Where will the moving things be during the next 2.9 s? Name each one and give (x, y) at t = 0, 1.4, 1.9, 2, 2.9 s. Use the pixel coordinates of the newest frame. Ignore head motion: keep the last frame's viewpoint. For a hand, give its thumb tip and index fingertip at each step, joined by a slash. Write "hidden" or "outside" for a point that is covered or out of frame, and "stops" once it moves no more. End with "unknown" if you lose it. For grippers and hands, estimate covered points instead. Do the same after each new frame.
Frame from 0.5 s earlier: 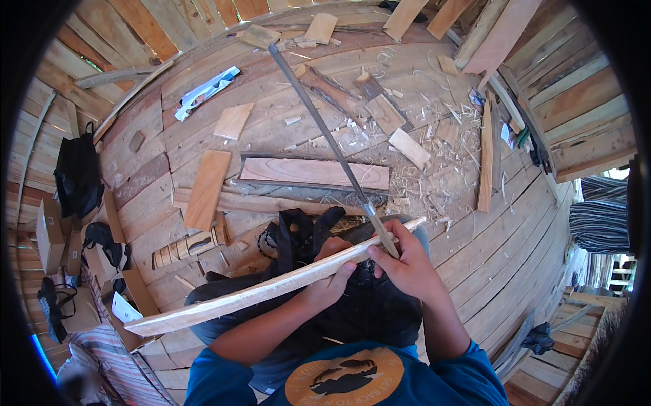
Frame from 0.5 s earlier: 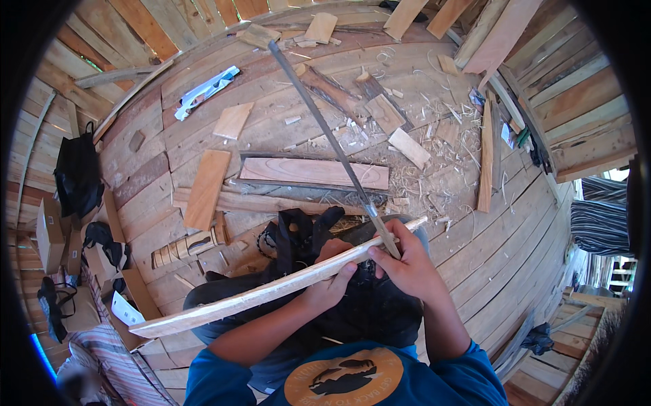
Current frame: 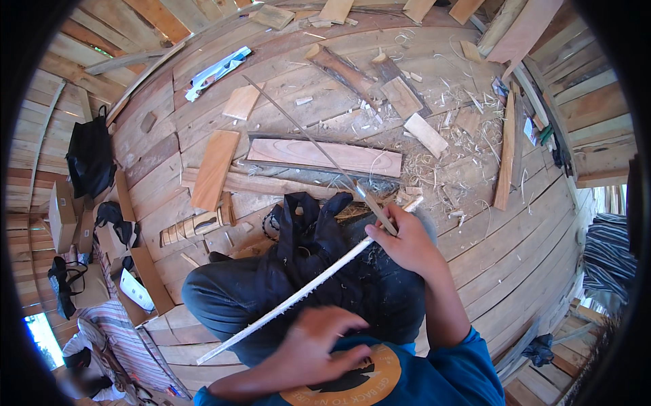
long narrow pale wooden plank: (310, 287) (311, 224) (298, 219) (292, 218) (310, 216)
machete with wooden handle: (329, 158) (333, 162) (307, 153) (293, 180) (358, 91)
left hand: (363, 357)/(359, 322) (313, 247)/(307, 245) (305, 236)/(298, 232) (300, 237)/(294, 233) (313, 245)/(309, 237)
right hand: (369, 230)/(385, 226) (382, 169)/(402, 168) (353, 161)/(376, 155) (346, 179)/(370, 168) (396, 112)/(415, 123)

